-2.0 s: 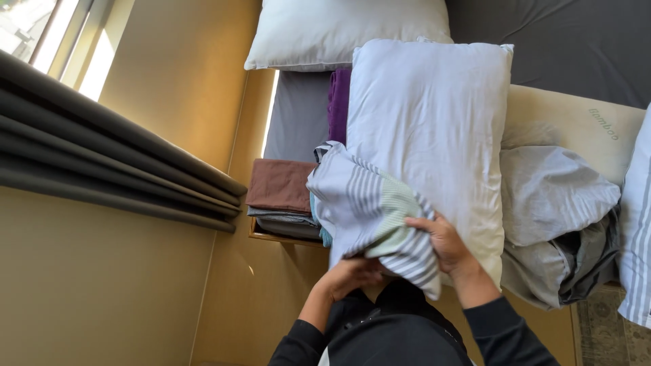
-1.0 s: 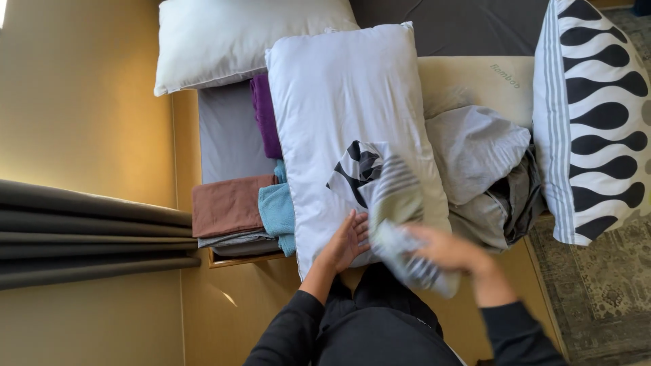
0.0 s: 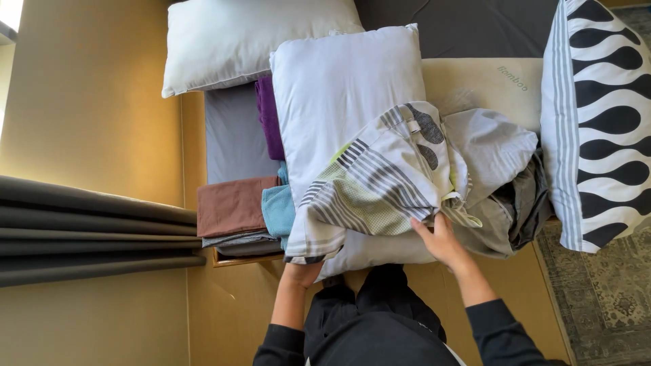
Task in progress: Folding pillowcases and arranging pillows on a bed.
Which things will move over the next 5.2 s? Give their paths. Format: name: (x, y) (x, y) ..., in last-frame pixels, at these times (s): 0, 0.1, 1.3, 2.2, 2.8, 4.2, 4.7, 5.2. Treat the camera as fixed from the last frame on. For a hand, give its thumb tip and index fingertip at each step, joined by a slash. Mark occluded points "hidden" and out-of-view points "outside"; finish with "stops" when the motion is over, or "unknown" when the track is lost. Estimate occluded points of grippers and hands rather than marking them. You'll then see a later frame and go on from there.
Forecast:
patterned pillowcase: (381, 183) (385, 183) (536, 86) (448, 146) (436, 146) (475, 249) (501, 277) (419, 235)
bright white pillow: (351, 127) (351, 127) (422, 100) (452, 52) stops
cream white pillow: (249, 39) (249, 39) (249, 39) (252, 23) (260, 55) (402, 127) stops
left hand: (307, 235)/(317, 222) (325, 239)/(331, 227) (399, 121)/(404, 122) (280, 42)/(286, 58) (274, 101)/(276, 119) (357, 222)/(358, 235) (506, 292)/(474, 241) (436, 258)/(426, 227)
right hand: (413, 221)/(426, 207) (422, 205)/(427, 197) (493, 150)/(493, 144) (416, 175)/(416, 169) (417, 143)/(411, 147) (465, 236)/(463, 231) (510, 269)/(478, 248) (470, 229)/(448, 223)

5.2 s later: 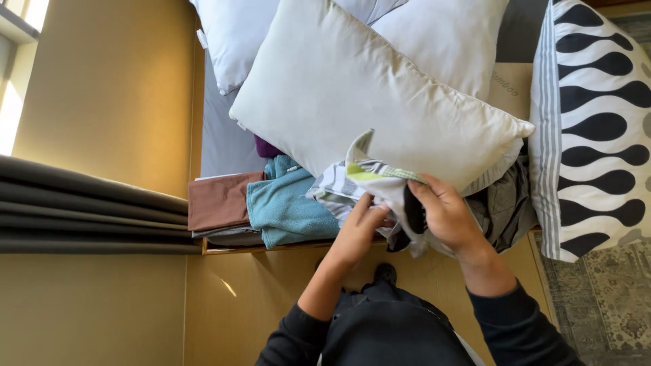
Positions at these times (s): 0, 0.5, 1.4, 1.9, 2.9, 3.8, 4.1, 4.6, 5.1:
patterned pillowcase: (371, 193) (383, 199) (408, 240) (374, 222) (402, 240) (406, 229) (411, 213) (397, 207) (392, 211)
left hand: (384, 212)/(380, 188) (316, 181)/(333, 175) (375, 210)/(392, 188) (414, 224)/(396, 191) (398, 250)/(397, 231) (366, 219)/(362, 216) (371, 212)/(377, 196) (357, 181)/(369, 179) (351, 184)/(360, 183)
right hand: (415, 184)/(398, 182) (457, 160)/(427, 167) (443, 213)/(424, 209) (429, 207)/(412, 205) (449, 198)/(417, 208) (450, 189)/(425, 192) (441, 181)/(416, 186) (429, 203)/(425, 202) (433, 213)/(422, 197)

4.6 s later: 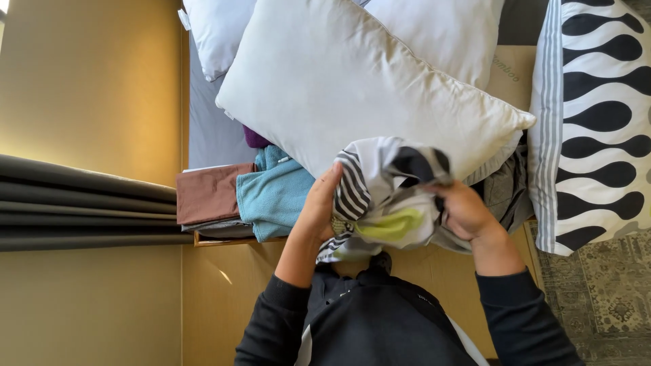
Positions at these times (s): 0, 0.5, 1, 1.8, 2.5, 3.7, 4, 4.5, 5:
patterned pillowcase: (387, 195) (382, 199) (406, 218) (377, 239) (414, 247) (466, 172) (408, 191) (384, 188) (313, 205)
left hand: (345, 169)/(358, 167) (340, 171)/(350, 170) (340, 215)/(348, 200) (351, 199)/(363, 198) (363, 212)/(372, 209) (314, 163)/(321, 164) (389, 189)/(391, 166) (364, 177)/(350, 186) (359, 187)/(356, 190)
right hand: (420, 192)/(416, 189) (424, 201)/(413, 184) (448, 186)/(426, 182) (402, 236)/(392, 224) (428, 213)/(419, 213) (501, 130)/(475, 127) (420, 185)/(409, 162) (380, 212)/(374, 184) (366, 193)/(360, 174)

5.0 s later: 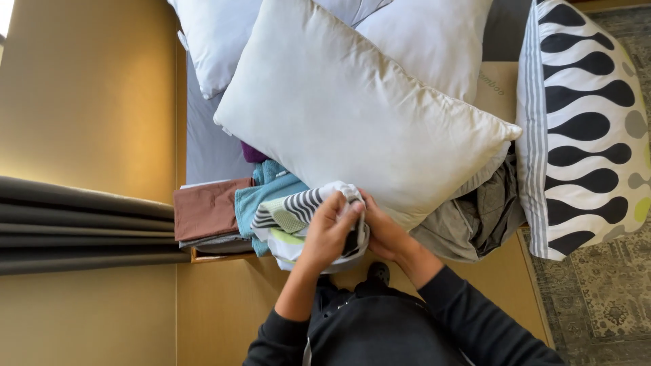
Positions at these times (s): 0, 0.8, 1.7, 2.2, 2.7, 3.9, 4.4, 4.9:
patterned pillowcase: (305, 224) (350, 182) (320, 211) (316, 213) (352, 231) (345, 211) (370, 184) (319, 202)
left hand: (348, 204)/(345, 207) (316, 201)/(319, 193) (261, 200)/(272, 177) (284, 203)/(312, 189) (352, 237)/(342, 210) (314, 211)/(312, 205) (314, 192)/(329, 189) (205, 198)/(220, 192)
right hand: (357, 210)/(351, 192) (404, 138)/(401, 122) (487, 126)/(499, 141) (370, 191)/(344, 199) (369, 185)/(355, 201) (366, 215)/(365, 199) (394, 197)/(391, 192) (352, 232)/(352, 227)

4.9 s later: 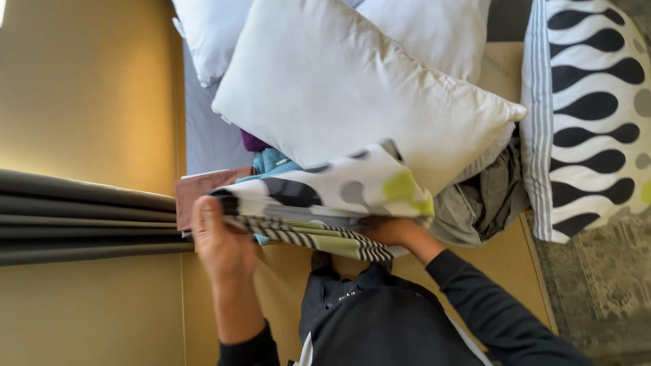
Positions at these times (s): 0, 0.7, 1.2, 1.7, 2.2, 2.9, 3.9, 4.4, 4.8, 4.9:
patterned pillowcase: (325, 203) (323, 188) (365, 205) (350, 204) (344, 201) (346, 202) (343, 204) (340, 201) stops
left hand: (209, 202)/(225, 196) (230, 188)/(228, 190) (368, 203)/(371, 205) (380, 210)/(370, 211) (371, 202)/(366, 198) (370, 210)/(376, 204) (384, 206)/(389, 212) (383, 194)/(381, 201) (387, 195)/(379, 201) (383, 197)/(384, 207)
right hand: (357, 232)/(357, 226) (392, 178)/(397, 167) (412, 204)/(409, 177) (404, 204)/(395, 203) (398, 200)/(386, 199) (408, 203)/(399, 201) (398, 210)/(398, 203) (394, 201)/(400, 194) (402, 201)/(394, 204) (402, 198)/(393, 202)

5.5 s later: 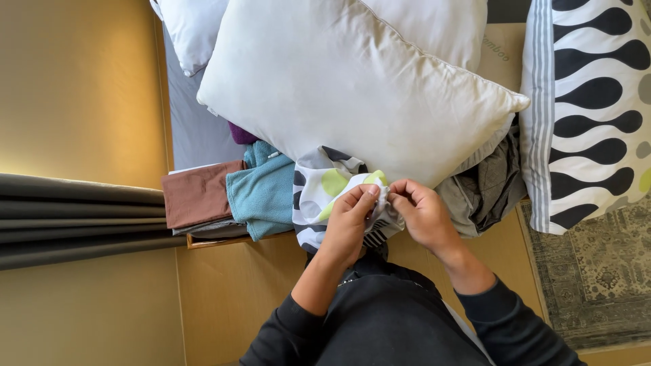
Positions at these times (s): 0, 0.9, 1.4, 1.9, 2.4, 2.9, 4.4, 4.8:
left hand: (372, 188)/(381, 197) (374, 194)/(378, 196) (375, 193)/(381, 202) (379, 197)/(383, 196) (378, 200)/(382, 202) (390, 202)/(378, 193) (390, 208)/(385, 200) (295, 169)/(304, 170)
right hand: (396, 194)/(390, 194) (389, 202)/(384, 201) (391, 200)/(386, 199) (395, 198)/(395, 192) (404, 198)/(401, 195) (401, 202)/(396, 202) (398, 205)/(397, 201) (391, 216)/(395, 219)

